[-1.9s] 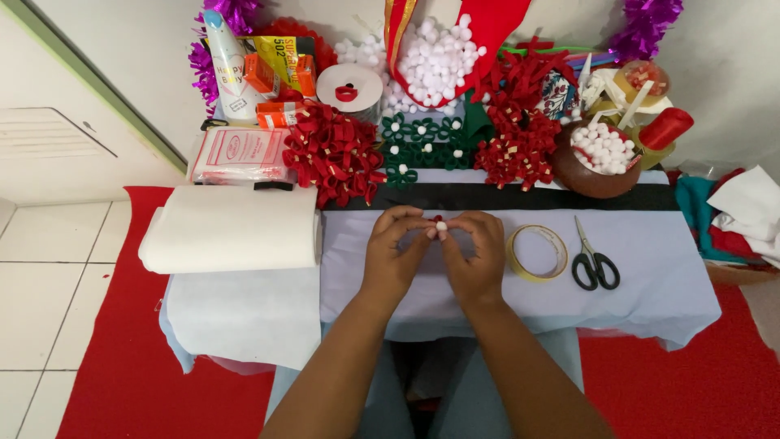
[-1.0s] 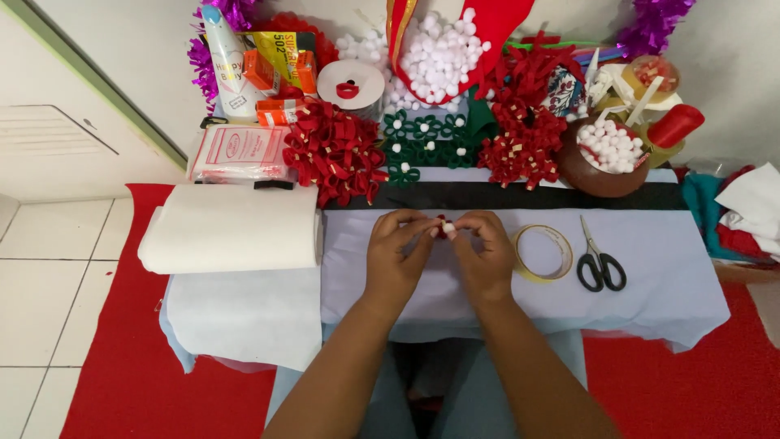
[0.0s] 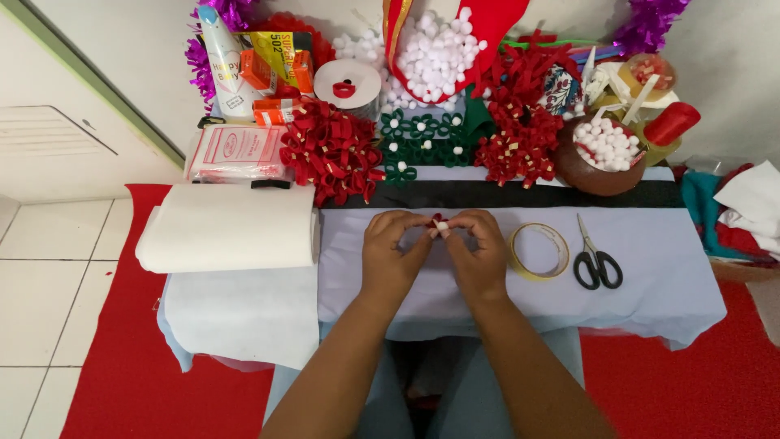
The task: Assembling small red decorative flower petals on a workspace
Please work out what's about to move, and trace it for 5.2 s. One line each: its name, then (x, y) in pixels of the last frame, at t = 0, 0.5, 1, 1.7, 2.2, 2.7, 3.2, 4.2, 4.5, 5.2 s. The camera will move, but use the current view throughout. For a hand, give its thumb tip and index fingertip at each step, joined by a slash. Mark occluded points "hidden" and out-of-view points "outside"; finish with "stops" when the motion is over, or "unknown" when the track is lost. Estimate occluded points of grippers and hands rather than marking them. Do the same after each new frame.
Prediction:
small white pom-pom: (442, 226) (444, 221) (446, 223) (448, 223) (453, 222) (445, 227) (442, 230) (441, 238) (464, 218) (443, 219)
left hand: (432, 228)/(430, 223) (429, 225)/(434, 218) (430, 227)/(435, 219) (438, 232)/(442, 225) (440, 233)/(446, 225) (433, 228)/(440, 218) (435, 235)/(445, 222) (442, 240)/(443, 230) (430, 234)/(431, 215) (425, 231)/(426, 221)
right hand: (444, 228)/(446, 228) (448, 225)/(448, 218) (448, 231)/(464, 221) (447, 227)/(450, 218) (454, 225)/(472, 218) (448, 228)/(468, 216) (446, 230)/(467, 202) (445, 240)/(463, 209) (467, 220)/(475, 211) (442, 214)/(442, 200)

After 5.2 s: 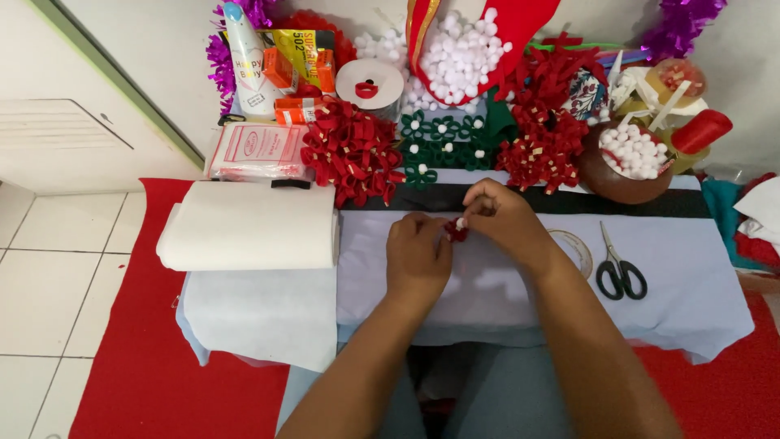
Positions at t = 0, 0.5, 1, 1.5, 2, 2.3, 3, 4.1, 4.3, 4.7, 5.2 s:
right hand: (462, 218)/(462, 204) (463, 219)/(462, 206) (459, 219)/(460, 208) (463, 218)/(459, 206) (464, 220)/(458, 208) (464, 219)/(458, 209) (452, 221)/(453, 229) (471, 230)/(459, 220) (468, 232)/(460, 221) stops

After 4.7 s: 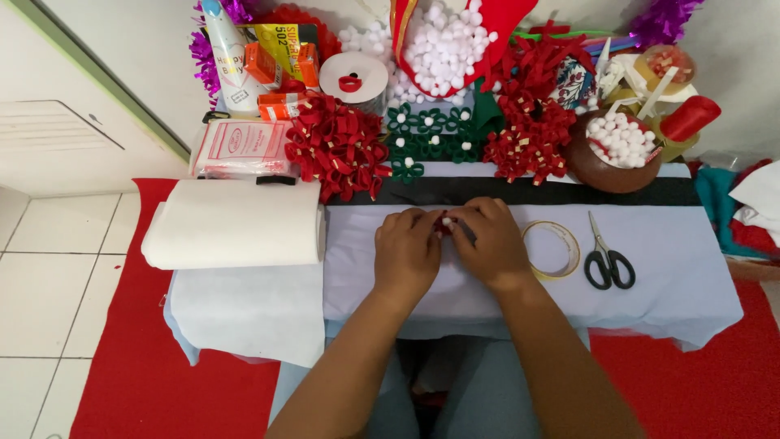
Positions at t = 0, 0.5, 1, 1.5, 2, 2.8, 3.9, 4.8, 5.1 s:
left hand: (435, 232)/(437, 213) (435, 229)/(445, 216) (434, 229)/(445, 215) (434, 228)/(445, 219) (433, 227)/(447, 221) (432, 234)/(434, 205) (440, 239)/(432, 195) (441, 235)/(435, 198) (448, 244)/(440, 199)
right hand: (455, 223)/(450, 216) (457, 228)/(450, 214) (459, 218)/(454, 214) (456, 214)/(454, 213) (465, 211)/(456, 208) (460, 235)/(445, 196) (463, 235)/(446, 197) (446, 224)/(440, 199) (456, 222)/(448, 201)

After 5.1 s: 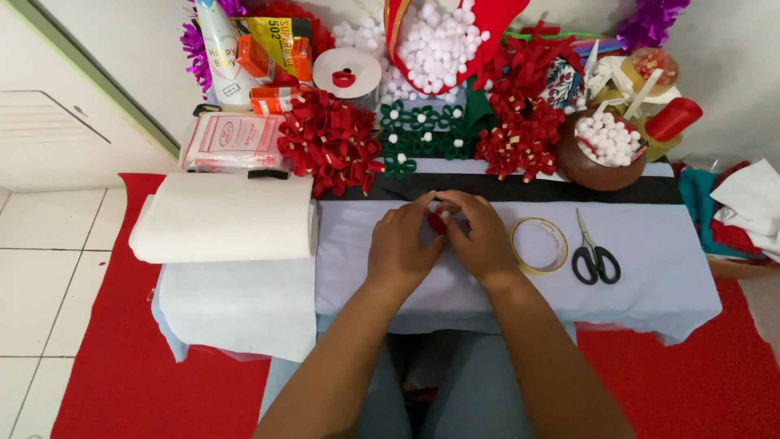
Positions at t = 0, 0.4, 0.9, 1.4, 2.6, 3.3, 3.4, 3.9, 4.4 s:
left hand: (439, 240)/(431, 196) (439, 242)/(428, 194) (434, 235)/(426, 195) (437, 228)/(429, 189) (430, 235)/(427, 196) (432, 226)/(434, 217) stops

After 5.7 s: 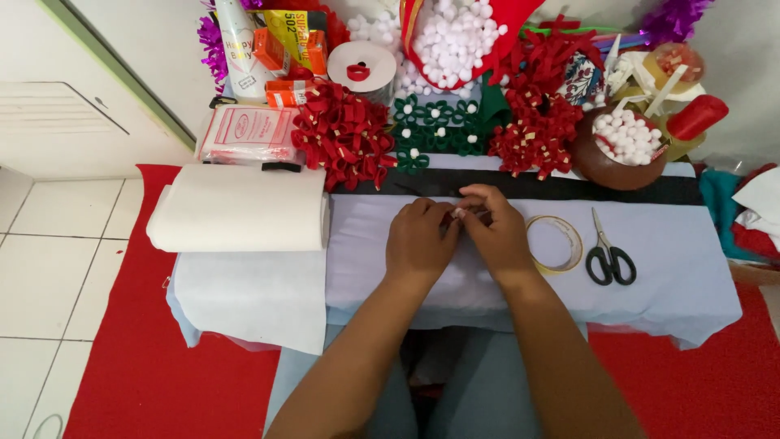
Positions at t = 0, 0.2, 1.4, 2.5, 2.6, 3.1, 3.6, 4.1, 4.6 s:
left hand: (457, 218)/(450, 208) (457, 219)/(451, 209) (455, 220)/(451, 213) (437, 221)/(444, 204) (437, 220)/(444, 202) (439, 219)/(444, 196) (439, 219)/(445, 197) (437, 222)/(442, 202) (452, 234)/(449, 199)
right hand: (463, 212)/(462, 191) (463, 213)/(463, 192) (468, 207)/(473, 191) (470, 217)/(461, 208) stops

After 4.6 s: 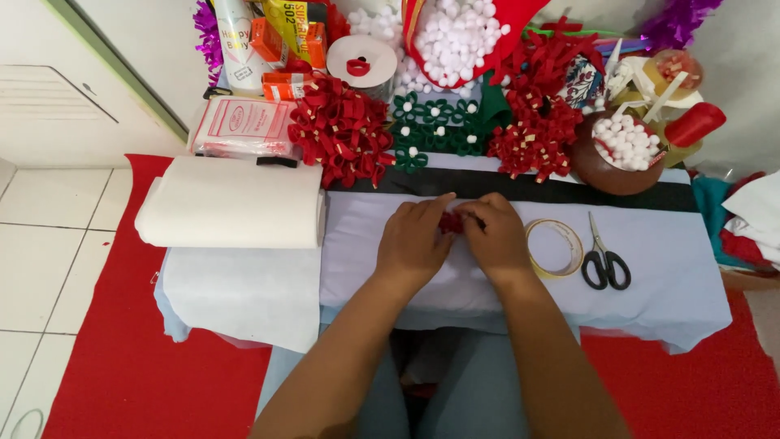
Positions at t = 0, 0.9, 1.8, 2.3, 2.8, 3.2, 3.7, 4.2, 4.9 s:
small white pom-pom: hidden hidden (466, 226) (464, 249) (464, 249) (464, 249) hidden hidden hidden
left hand: (450, 234)/(448, 199) (435, 235)/(447, 196) (440, 232)/(443, 195) (433, 227)/(445, 196) (430, 225)/(437, 194) (429, 225)/(436, 195) (430, 228)/(444, 190) stops
right hand: (470, 215)/(458, 210) (474, 219)/(465, 203) (457, 236)/(450, 197) (472, 223)/(461, 201) (466, 224)/(449, 209) (455, 224)/(451, 210) (457, 220)/(453, 211) (459, 221)/(455, 215) (456, 227)/(454, 212)

